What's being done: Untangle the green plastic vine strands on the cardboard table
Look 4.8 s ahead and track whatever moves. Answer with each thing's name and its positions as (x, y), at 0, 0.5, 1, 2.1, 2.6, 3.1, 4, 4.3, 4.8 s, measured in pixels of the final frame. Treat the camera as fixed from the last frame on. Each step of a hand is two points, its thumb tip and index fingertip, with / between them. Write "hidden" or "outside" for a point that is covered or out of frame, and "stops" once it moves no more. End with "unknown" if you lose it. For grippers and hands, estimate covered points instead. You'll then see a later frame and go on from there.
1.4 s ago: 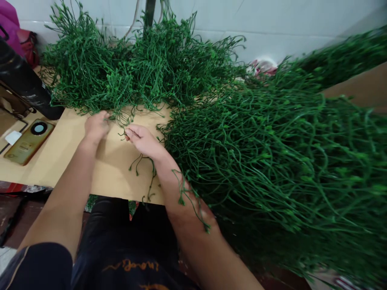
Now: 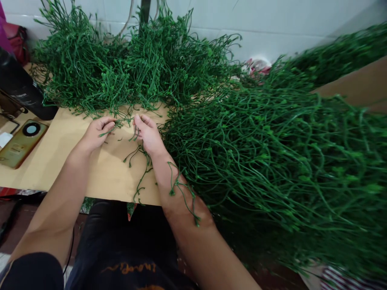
small tangle of green plastic vine: (123, 124) (125, 123) (125, 131) (147, 140) (132, 130) (122, 123) (128, 131) (126, 133) (130, 134)
long green plastic vine strand: (141, 179) (136, 175) (137, 180) (139, 177) (135, 170) (130, 162) (128, 168) (117, 171) (119, 181)
left hand: (116, 124)/(118, 123) (116, 122)/(113, 124) (126, 123)/(120, 126) (148, 148)/(140, 148) (125, 114)/(120, 126) (113, 111)/(116, 126) (125, 126)/(125, 125) (126, 128)/(124, 135) (127, 135)/(124, 142)
right hand: (132, 110)/(135, 125) (139, 114)/(145, 123) (118, 127)/(127, 129) (175, 98)/(155, 106) (178, 94)/(160, 107) (139, 106)/(138, 112) (125, 118)/(129, 121) (123, 121)/(127, 126) (129, 124)/(138, 131)

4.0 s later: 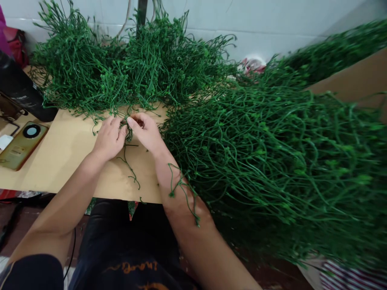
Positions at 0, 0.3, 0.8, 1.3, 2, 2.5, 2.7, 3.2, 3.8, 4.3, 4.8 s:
small tangle of green plastic vine: (128, 130) (126, 133) (130, 134) (129, 132) (123, 129) (125, 127) (125, 126) (120, 127) (123, 128) (123, 130) (125, 134)
long green plastic vine strand: (129, 167) (118, 170) (120, 180) (128, 189) stops
left hand: (125, 126)/(124, 125) (126, 128)/(124, 135) (127, 135)/(124, 142) (124, 128)/(124, 136) (121, 127)/(118, 126) (122, 126)/(115, 124) (117, 123)/(110, 124) (121, 124)/(111, 126) (119, 128)/(114, 128) (122, 126)/(116, 129) (127, 135)/(123, 137)
right hand: (124, 118)/(128, 121) (123, 121)/(127, 126) (129, 124)/(138, 131) (139, 114)/(140, 121) (121, 126)/(123, 124) (129, 117)/(132, 118) (135, 110)/(137, 114) (115, 125)/(122, 124) (126, 120)/(130, 125) (118, 126)/(126, 128) (121, 123)/(128, 126)

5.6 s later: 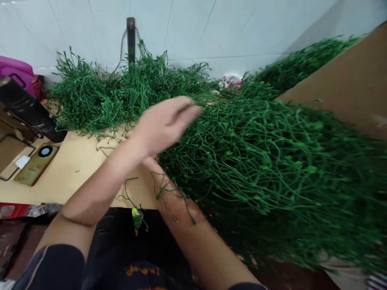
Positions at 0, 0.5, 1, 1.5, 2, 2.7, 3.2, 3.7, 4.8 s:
long green plastic vine strand: (129, 197) (129, 197) (116, 186) (78, 191) (24, 269) hidden hidden hidden hidden
left hand: (198, 111)/(186, 123) (143, 163)/(141, 157) (115, 183)/(119, 176) (78, 203)/(82, 195) (46, 233)/(50, 236) (55, 217)/(62, 214) (108, 178)/(115, 176) (117, 141)/(123, 139) (100, 126)/(107, 131)

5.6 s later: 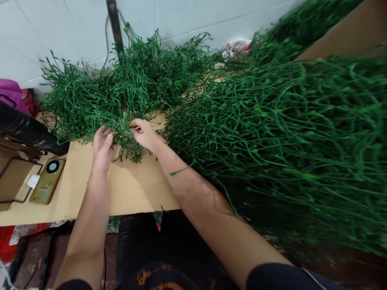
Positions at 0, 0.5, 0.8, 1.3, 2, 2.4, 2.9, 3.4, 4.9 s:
tangled bunch of green plastic vines: (126, 141) (132, 159) (133, 158) (136, 163) (139, 166) (142, 165) (139, 164) (144, 164) (147, 165)
right hand: (131, 130)/(129, 129) (119, 135)/(129, 137) (120, 132)/(132, 136) (119, 131)/(128, 136) (117, 133)/(130, 134) (120, 132)/(131, 135) (127, 124)/(133, 134) (127, 120)/(138, 130) (126, 119)/(140, 128)

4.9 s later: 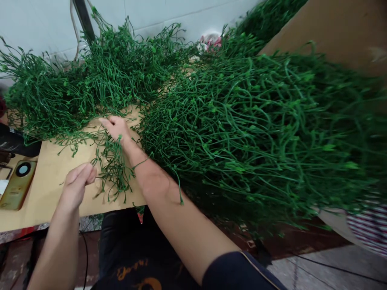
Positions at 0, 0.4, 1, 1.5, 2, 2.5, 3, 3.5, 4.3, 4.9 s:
tangled bunch of green plastic vines: (114, 165) (115, 166) (116, 167) (117, 167) (118, 169) (116, 168) (115, 191) stops
green plastic vine sprig: hidden hidden hidden hidden hidden (71, 132) (81, 133) (84, 129) (91, 131) (98, 151)
left hand: (90, 165)/(81, 184) (147, 135)/(133, 156) (100, 136)/(91, 114) (81, 122)/(82, 121) (87, 138)/(77, 121) (59, 134)/(62, 138) (80, 135)/(75, 142) unknown

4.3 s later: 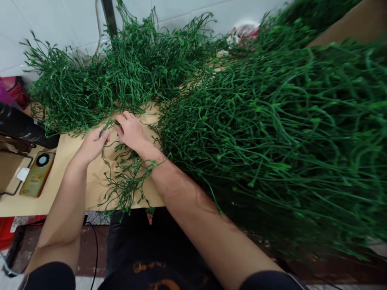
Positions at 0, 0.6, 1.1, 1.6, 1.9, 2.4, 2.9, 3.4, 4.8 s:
green plastic vine sprig: (108, 126) (114, 146) (162, 131) hidden hidden hidden hidden hidden hidden
left hand: (111, 131)/(106, 142) (121, 158)/(112, 173) (169, 145)/(157, 157) (145, 108)/(133, 79) (115, 120)/(114, 127) (108, 123)/(109, 128) (114, 122)/(109, 134) (118, 126)/(112, 143) (95, 135)/(98, 148)
right hand: (115, 125)/(115, 123) (113, 124)/(113, 125) (124, 113)/(126, 119) (115, 122)/(118, 124) (115, 124)/(120, 125) (114, 117)/(125, 124) (117, 122)/(123, 124) (122, 121)/(122, 125) unknown

